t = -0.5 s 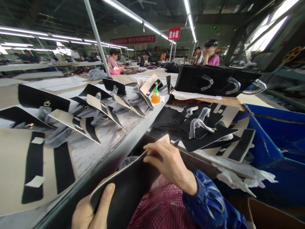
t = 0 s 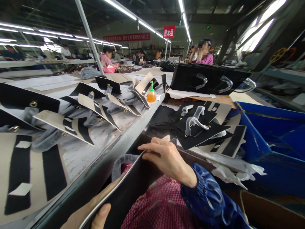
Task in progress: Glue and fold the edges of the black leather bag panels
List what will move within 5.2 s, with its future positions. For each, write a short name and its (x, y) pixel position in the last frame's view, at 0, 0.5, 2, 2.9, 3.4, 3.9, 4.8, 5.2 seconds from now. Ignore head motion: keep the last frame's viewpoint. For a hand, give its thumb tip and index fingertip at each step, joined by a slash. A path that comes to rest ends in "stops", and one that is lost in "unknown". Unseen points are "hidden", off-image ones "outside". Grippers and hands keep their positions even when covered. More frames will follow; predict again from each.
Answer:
black leather lining panel: (129, 194) (128, 177) (149, 180) (151, 177) (152, 184) (152, 187) (156, 191) (149, 195)
black and beige bag panel with wrapped handle: (125, 177) (120, 168) (138, 167) (143, 155) (141, 162) (142, 163) (175, 194) (158, 190)
right hand: (141, 154)/(138, 149) (139, 149)/(138, 151) (164, 137)/(173, 142) (154, 153)/(162, 155) (153, 151)/(161, 156) (153, 153)/(161, 160) (146, 158)/(149, 159) (160, 151)/(153, 152)

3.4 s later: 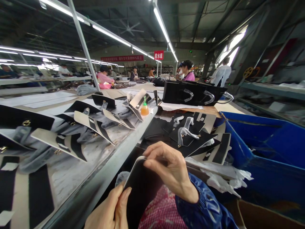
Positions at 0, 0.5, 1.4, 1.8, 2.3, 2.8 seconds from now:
black leather lining panel: (141, 191) (141, 194) (146, 201) (144, 214) hidden hidden
black and beige bag panel with wrapped handle: (131, 172) (132, 173) (164, 202) (154, 207) (132, 199) (130, 203)
right hand: (142, 161)/(149, 165) (143, 163)/(149, 168) (137, 169)/(141, 171) (154, 164)/(147, 165) (140, 179)/(142, 178) (136, 181)/(138, 173)

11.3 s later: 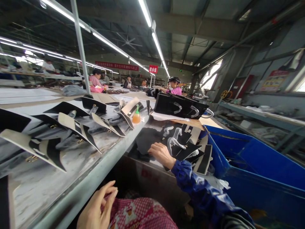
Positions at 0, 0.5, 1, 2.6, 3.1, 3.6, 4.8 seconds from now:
black leather lining panel: (148, 141) (133, 200) (128, 196) outside outside outside outside
black and beige bag panel with wrapped handle: (7, 204) (7, 204) outside (113, 189) (108, 192) (109, 190) (94, 221)
left hand: (114, 193)/(113, 184) (111, 196)/(121, 190) unknown
right hand: (149, 153)/(150, 152) (137, 175)/(133, 161) (137, 176)/(137, 177) (132, 201)/(125, 202) (112, 210)/(101, 202) (112, 199)/(91, 205) (111, 206)/(94, 205)

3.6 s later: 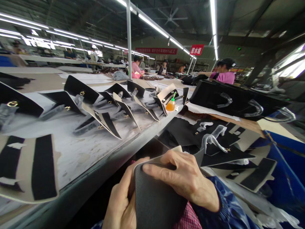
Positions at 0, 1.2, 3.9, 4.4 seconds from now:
black leather lining panel: (158, 198) (157, 205) (152, 178) (150, 174)
black and beige bag panel with wrapped handle: (148, 160) (137, 177) (170, 146) (153, 143)
left hand: (147, 176)/(145, 159) (142, 174)/(144, 163) (138, 161)/(137, 153) unknown
right hand: (158, 169)/(143, 165) (156, 174)/(143, 166) (146, 160)/(145, 158) (181, 148)/(181, 152)

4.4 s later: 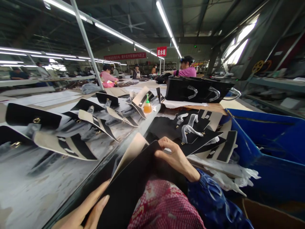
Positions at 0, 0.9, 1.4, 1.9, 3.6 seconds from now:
black leather lining panel: (130, 188) (136, 187) (141, 186) (147, 185) (147, 193)
black and beige bag panel with wrapped handle: (132, 151) (128, 168) (132, 164) (135, 162) (139, 165)
right hand: (153, 150)/(157, 153) (152, 147)/(163, 150) (153, 147)/(164, 153) (150, 154)/(161, 159) (141, 167)/(149, 175)

